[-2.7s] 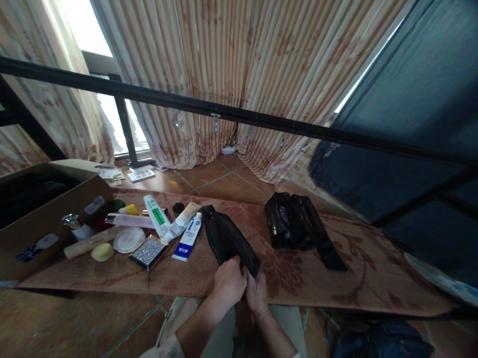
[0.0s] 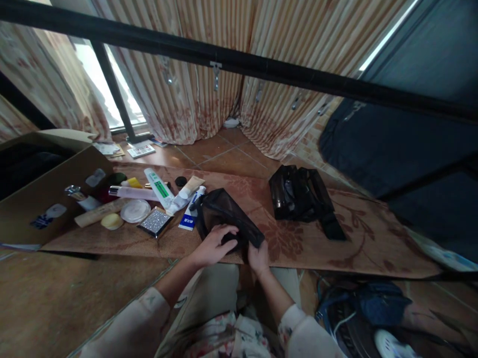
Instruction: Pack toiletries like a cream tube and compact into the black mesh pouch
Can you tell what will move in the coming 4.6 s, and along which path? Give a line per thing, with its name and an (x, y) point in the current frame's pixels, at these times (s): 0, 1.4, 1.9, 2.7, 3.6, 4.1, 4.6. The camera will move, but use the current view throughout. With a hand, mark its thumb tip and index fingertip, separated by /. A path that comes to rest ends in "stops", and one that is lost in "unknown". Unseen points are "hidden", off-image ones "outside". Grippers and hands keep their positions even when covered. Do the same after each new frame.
right hand: (250, 234)/(243, 232) (250, 234)/(244, 236) (250, 234)/(245, 236) (251, 233)/(245, 237) (243, 241)/(243, 232) stops

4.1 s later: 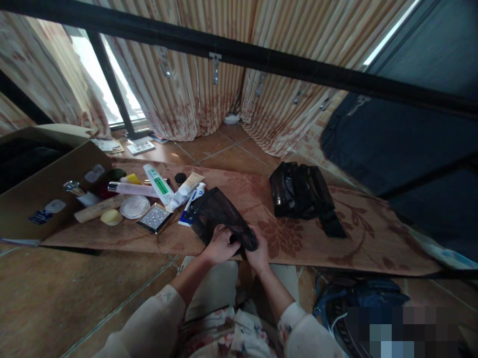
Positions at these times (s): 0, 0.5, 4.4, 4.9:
black mesh pouch: (220, 217) (222, 217) (233, 219) (234, 220)

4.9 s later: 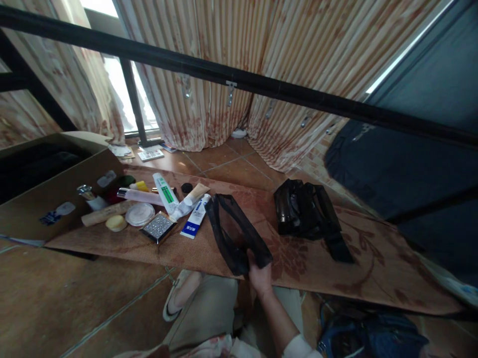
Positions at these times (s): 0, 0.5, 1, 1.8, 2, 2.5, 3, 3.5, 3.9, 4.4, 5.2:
black mesh pouch: (237, 235) (234, 233) (227, 231) (204, 236) (205, 237) (223, 239) (225, 239) (226, 241) (230, 252) (233, 256) (239, 263)
right hand: (248, 250)/(248, 246) (248, 249)/(247, 243) (249, 246)/(247, 242) (240, 257)/(244, 241) (244, 252)/(242, 245) (260, 245)/(252, 244) (253, 249)/(251, 245) (248, 265)/(254, 247) (244, 280)/(248, 257) (247, 274)/(246, 281) (250, 277)/(254, 256)

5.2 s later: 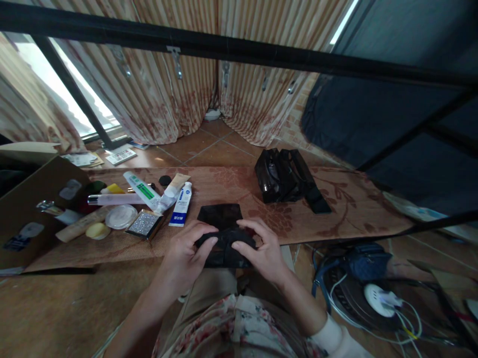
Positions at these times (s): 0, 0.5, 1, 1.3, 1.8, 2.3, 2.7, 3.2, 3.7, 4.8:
black mesh pouch: (223, 235) (221, 231) (219, 230) (219, 230) (215, 229) (214, 228) (214, 224) (218, 230) (223, 238) (248, 291)
left hand: (215, 239)/(220, 236) (220, 241)/(223, 235) (221, 239)/(223, 242) (221, 241)/(223, 234) (212, 235)/(189, 226) (218, 237)/(219, 234) (225, 236)/(225, 238) (225, 241)/(224, 239) (229, 252)/(233, 245) (248, 283)/(249, 270)
right hand: (234, 244)/(236, 226) (234, 240)/(231, 242) (231, 243)/(229, 243) (230, 243)/(230, 245) (230, 238)/(230, 241) (230, 239)/(231, 241) (225, 244)/(225, 239) (229, 238)/(230, 250) (232, 231)/(225, 218) (238, 213)/(237, 240)

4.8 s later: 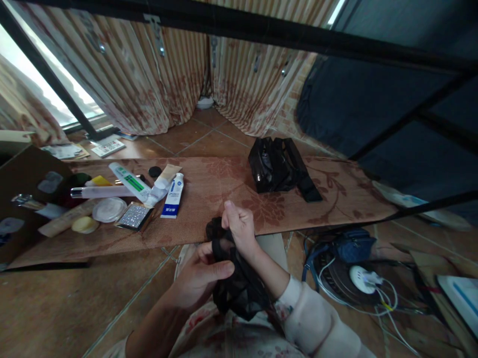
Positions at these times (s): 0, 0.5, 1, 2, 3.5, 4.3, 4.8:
black mesh pouch: (238, 276) (240, 285) (239, 284) (231, 270) (210, 198) stops
left hand: (237, 269)/(239, 257) (235, 262)/(236, 255) (241, 260)/(242, 258) (225, 240)/(224, 237) (219, 235)/(229, 241) (199, 227)/(210, 223) (192, 223)/(201, 209)
right hand: (228, 202)/(228, 229) (228, 203)/(227, 230) (225, 203)/(226, 229) (243, 202)/(235, 212) (244, 219)/(241, 211) (234, 207)/(232, 199) (225, 213)/(227, 200)

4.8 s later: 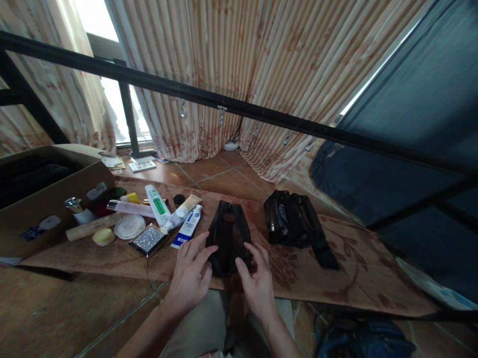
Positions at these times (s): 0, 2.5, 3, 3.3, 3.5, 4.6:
right hand: (241, 260)/(244, 246) (221, 267)/(218, 254) (221, 268)/(218, 255) (221, 268)/(217, 254) (220, 270)/(217, 255) (218, 271)/(211, 255)

